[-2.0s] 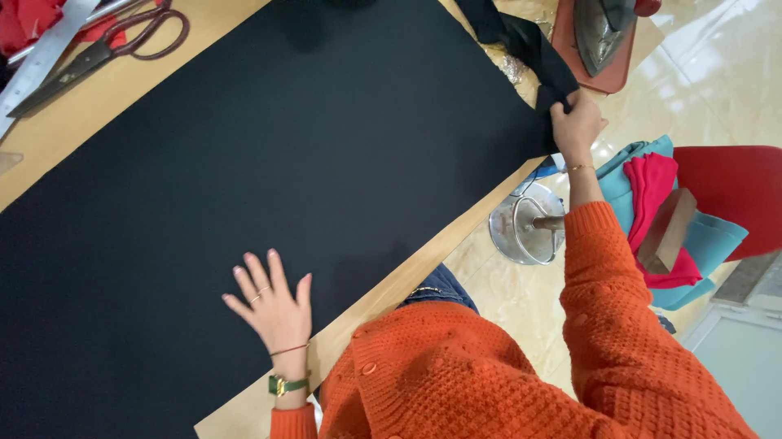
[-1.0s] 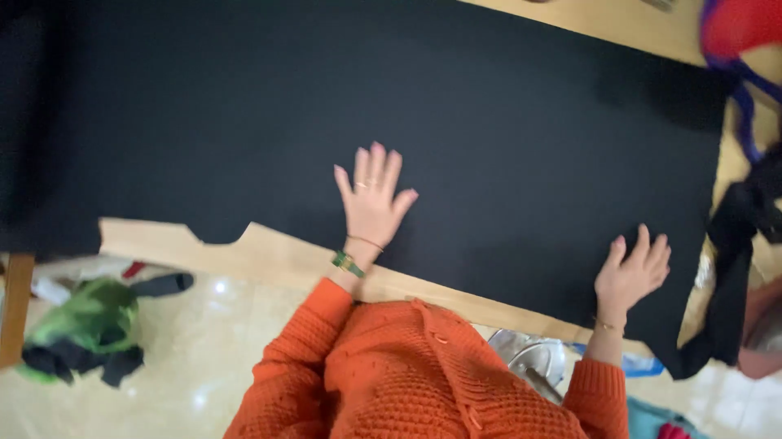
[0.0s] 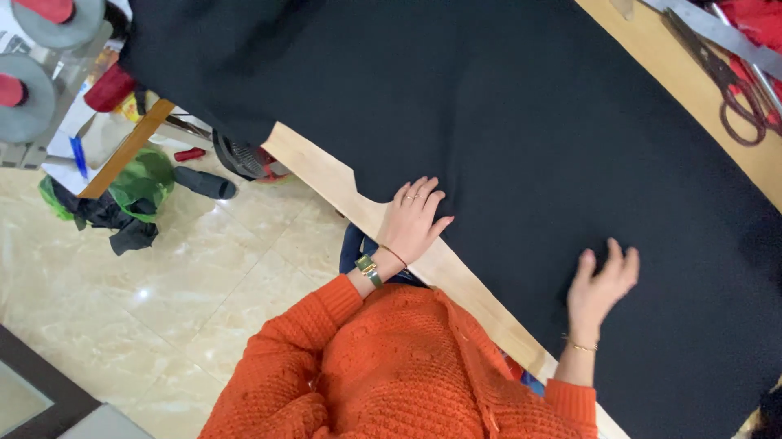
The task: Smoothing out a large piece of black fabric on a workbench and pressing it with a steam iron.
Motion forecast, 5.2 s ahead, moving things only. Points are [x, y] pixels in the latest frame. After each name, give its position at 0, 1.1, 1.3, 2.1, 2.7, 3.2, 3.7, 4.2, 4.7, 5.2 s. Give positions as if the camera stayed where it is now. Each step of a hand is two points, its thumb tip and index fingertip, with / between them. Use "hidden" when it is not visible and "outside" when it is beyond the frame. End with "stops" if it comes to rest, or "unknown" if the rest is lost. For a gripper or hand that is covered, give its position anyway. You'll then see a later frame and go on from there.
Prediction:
large black fabric: [489, 159] [489, 123] [490, 122] [489, 123] [486, 126] [479, 131] [468, 135] [450, 131] [445, 134] [441, 136]
left hand: [451, 218]/[443, 194] [243, 150]/[255, 156] [234, 147]/[240, 149] [226, 135]/[230, 132] [275, 129]/[266, 120] [261, 121]/[264, 126] [266, 115]/[268, 118] [252, 110]/[253, 112] [292, 154]/[288, 139] [326, 133]/[319, 117]
right hand: [590, 256]/[614, 243] [502, 214]/[516, 195] [502, 214]/[516, 195] [503, 215]/[517, 195] [502, 214]/[517, 195] [506, 211]/[516, 208] [511, 209]/[516, 215] [522, 211]/[525, 218] [469, 223]/[480, 210] [456, 227]/[452, 223]

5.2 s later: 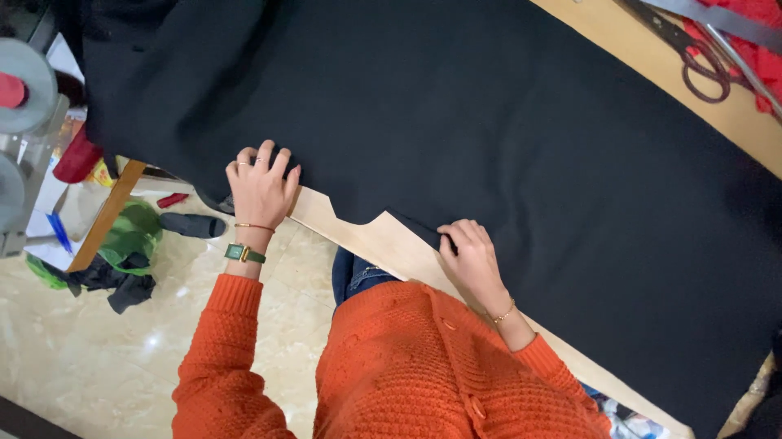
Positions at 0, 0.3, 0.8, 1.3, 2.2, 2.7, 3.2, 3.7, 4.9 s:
large black fabric: [415, 140] [425, 132] [445, 133] [403, 133] stops
left hand: [298, 167]/[288, 153] [330, 157]/[310, 140] [356, 181]/[349, 169] [337, 159]/[320, 136] [325, 31]/[309, 10] [480, 30]/outside outside [325, 75]/[305, 41] [489, 207]/[481, 169]
right hand: [443, 236]/[438, 232] [463, 221]/[472, 207] [624, 261]/[647, 254] [543, 231]/[566, 219] [639, 171]/[663, 168] [622, 107]/[640, 96] [624, 109]/[642, 98] [675, 252]/[699, 246] outside

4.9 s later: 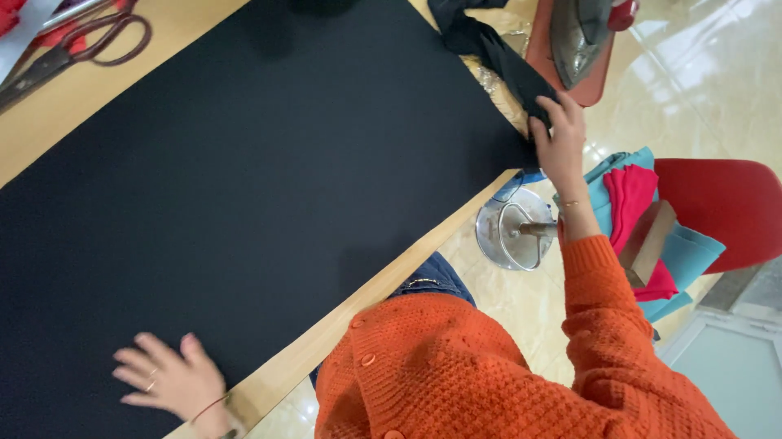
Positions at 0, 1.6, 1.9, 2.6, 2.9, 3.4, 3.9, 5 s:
steam iron with blue hose: [584, 30] [580, 21] [527, 39] [170, 266] [133, 295] [101, 301] [4, 227] [51, 271]
left hand: [189, 337]/[140, 337] [272, 311]/[228, 304] [262, 332]/[224, 331] [197, 412]/[162, 418] outside [112, 384]/[50, 387] [103, 384]/[50, 383] [173, 364]/[121, 352]
right hand: [532, 119]/[537, 99] outside [532, 14]/[534, 6] [165, 254]/[155, 240] [128, 292]/[117, 274] [77, 328]/[84, 290] outside outside/[23, 249]

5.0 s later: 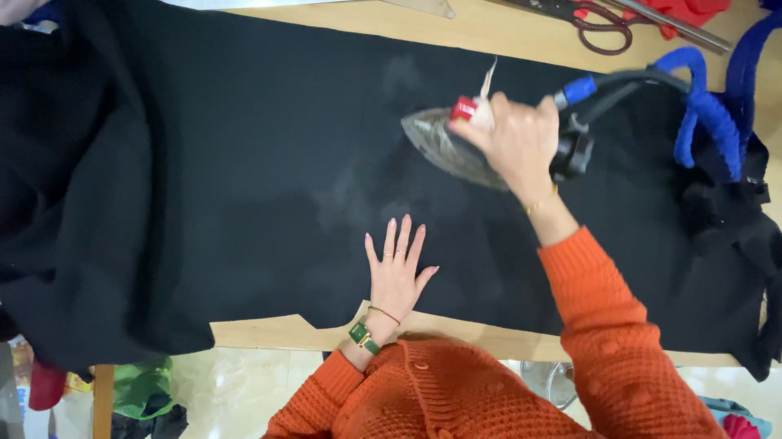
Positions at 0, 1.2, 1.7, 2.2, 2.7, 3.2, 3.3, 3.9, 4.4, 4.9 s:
steam iron with blue hose: [486, 146] [467, 211] [397, 119] [390, 127] [409, 219] [387, 95] [389, 88] [441, 239] [491, 176] [491, 89]
left hand: [439, 265]/[425, 226] [380, 274]/[352, 242] [361, 281]/[332, 254] [357, 284]/[342, 262] [365, 288]/[357, 266] [362, 287]/[353, 268] [361, 287]/[353, 269] [363, 288]/[357, 268] [364, 288]/[358, 269] [360, 288]/[350, 267]
right hand: [446, 130]/[498, 120] [429, 211]/[473, 197] [342, 92]/[399, 90] [337, 104]/[392, 98] [368, 228]/[410, 205] [333, 61]/[386, 50] [335, 48]/[384, 38] [408, 254]/[449, 231] [454, 168]/[503, 159] [455, 47]/[504, 43]

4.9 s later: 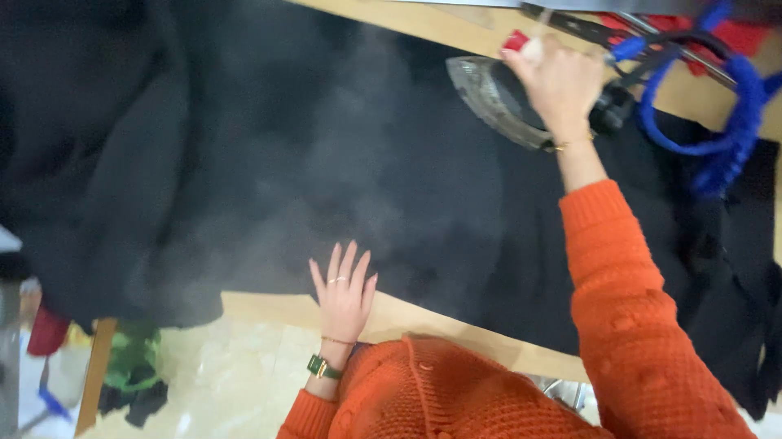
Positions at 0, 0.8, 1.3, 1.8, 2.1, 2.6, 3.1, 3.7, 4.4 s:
steam iron with blue hose: [528, 98] [512, 160] [488, 216] [486, 176] [490, 115] [489, 136] [425, 221] [376, 112] [384, 98]
left hand: [375, 275]/[368, 252] [312, 248]/[278, 226] [340, 251]/[301, 227] [377, 173]/[348, 137] [369, 166]/[339, 133] [322, 177]/[287, 149] [256, 225]/[215, 205] [256, 228]/[213, 212] [255, 229]/[219, 213]
right hand: [499, 53]/[546, 55] [485, 131]/[539, 136] [457, 217]/[502, 204] [449, 169]/[497, 159] [452, 86]/[505, 78] [448, 118]/[500, 112] [386, 229]/[431, 214] [321, 82]/[373, 73] [331, 60]/[387, 56]

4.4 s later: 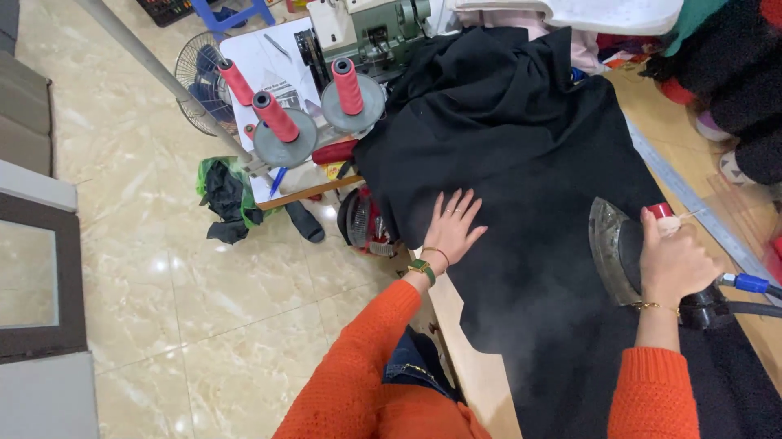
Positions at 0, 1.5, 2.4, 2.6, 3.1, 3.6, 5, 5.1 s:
steam iron with blue hose: [645, 259] [622, 283] [604, 296] [628, 266] [664, 230] [640, 267] [711, 362] [710, 360]
left hand: [486, 228]/[481, 199] [489, 226]/[484, 199] [487, 228]/[483, 199] [488, 226]/[484, 199] [487, 227]/[483, 200] [486, 227]/[482, 199] [536, 343]/[549, 307] [544, 359]/[557, 323]
right hand: [644, 208]/[680, 243] [604, 245]/[642, 268] [580, 262]/[619, 286] [613, 221]/[648, 252] [666, 179]/[695, 213] [625, 226]/[661, 253] [711, 316]/[749, 352] [709, 315]/[751, 346]

